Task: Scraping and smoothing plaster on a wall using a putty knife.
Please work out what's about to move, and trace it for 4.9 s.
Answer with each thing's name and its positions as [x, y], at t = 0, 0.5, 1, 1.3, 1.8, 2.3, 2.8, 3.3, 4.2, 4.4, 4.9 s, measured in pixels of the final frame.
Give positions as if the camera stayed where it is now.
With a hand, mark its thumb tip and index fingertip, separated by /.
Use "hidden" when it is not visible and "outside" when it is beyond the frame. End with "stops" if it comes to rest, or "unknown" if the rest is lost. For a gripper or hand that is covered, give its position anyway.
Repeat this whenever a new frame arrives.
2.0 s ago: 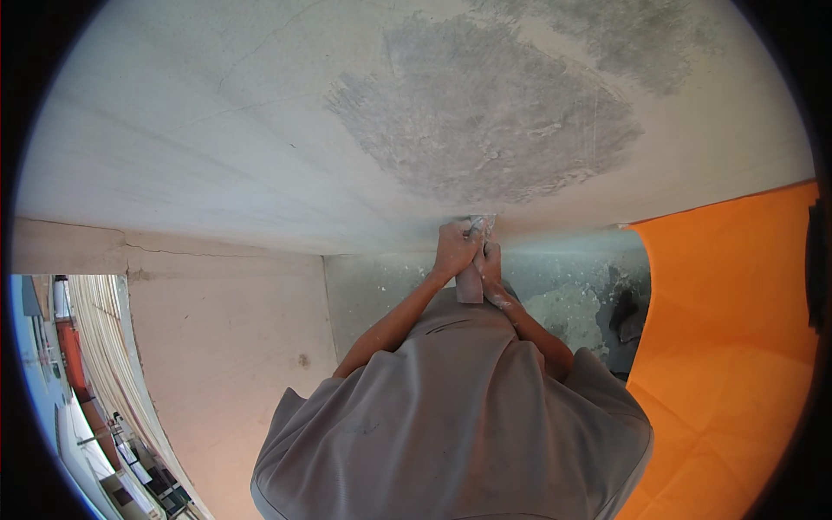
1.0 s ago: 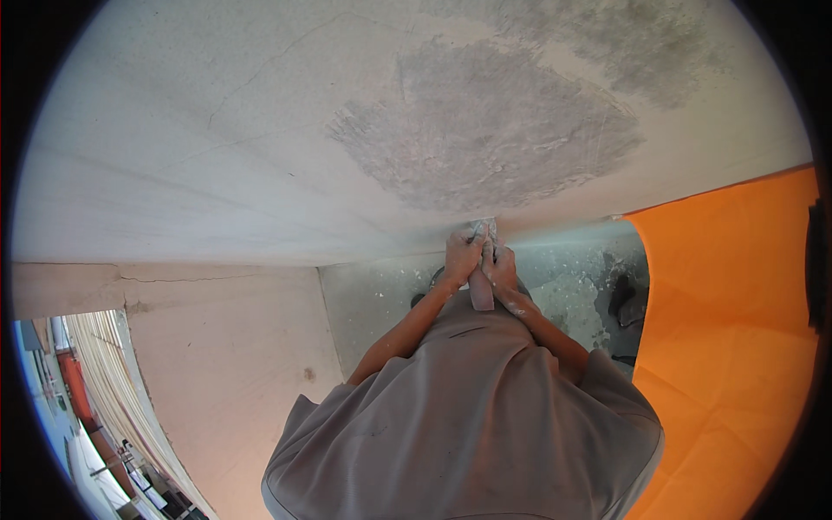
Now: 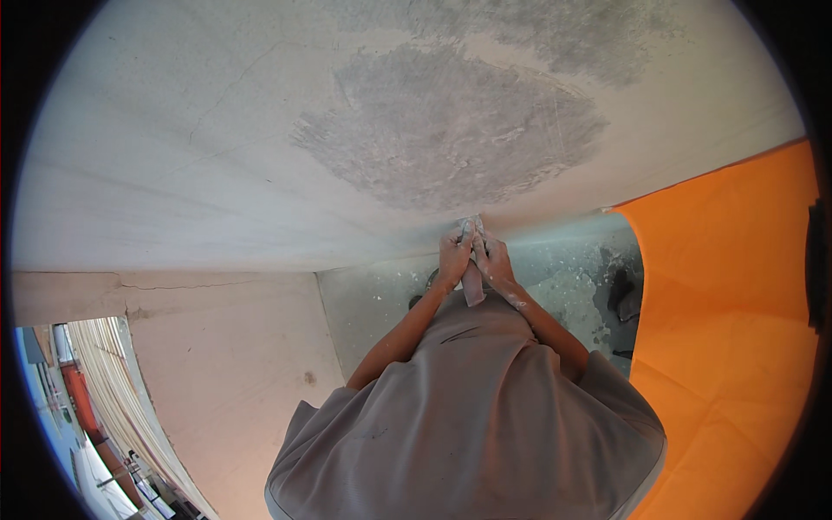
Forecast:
metal putty knife: [477, 231] [472, 234] [470, 236] [475, 234] [478, 234] [467, 233] [458, 232] [465, 232] [473, 230] [470, 230] [495, 236]
piece of pinkish sandpaper: [472, 285] [464, 286] [462, 283] [471, 280] [473, 281] [450, 281] [435, 285] [452, 286] [467, 283] [458, 285] [429, 284]
left hand: [471, 226]/[477, 243] [468, 228]/[465, 245] [466, 228]/[464, 241] [470, 226]/[473, 243] [472, 227]/[475, 241] [464, 227]/[460, 238] [459, 226]/[451, 240] [463, 226]/[458, 242] [468, 226]/[467, 241] [464, 225]/[459, 241] [440, 227]/[450, 238]
right hand: [474, 237]/[474, 237] [466, 244]/[468, 248] [465, 238]/[463, 239] [473, 238]/[474, 235] [475, 239]/[475, 233] [461, 235]/[459, 232] [451, 236]/[442, 234] [462, 240]/[456, 238] [471, 240]/[472, 242] [465, 241]/[460, 240] [491, 245]/[486, 252]

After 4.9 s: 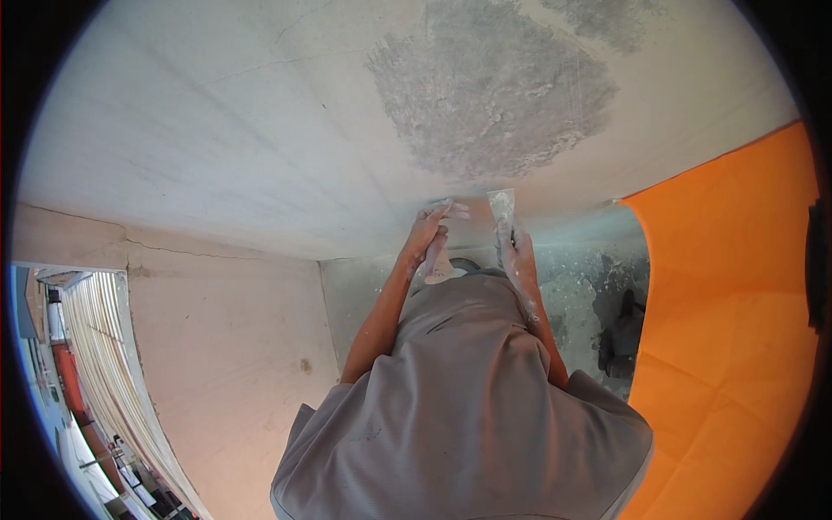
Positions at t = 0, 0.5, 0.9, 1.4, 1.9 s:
metal putty knife: [503, 213] [486, 231] [478, 263] [474, 256] [479, 227]
piece of pinkish sandpaper: [437, 260] [393, 287] [415, 298] [453, 319] [450, 328]
left hand: [450, 204]/[459, 216] [402, 231]/[413, 235] [420, 247]/[430, 245] [441, 271]/[450, 270] [448, 262]/[463, 256]
right hand: [500, 220]/[494, 229] [491, 237]/[493, 247] [477, 248]/[477, 267] [479, 269]/[480, 266] [501, 254]/[493, 237]

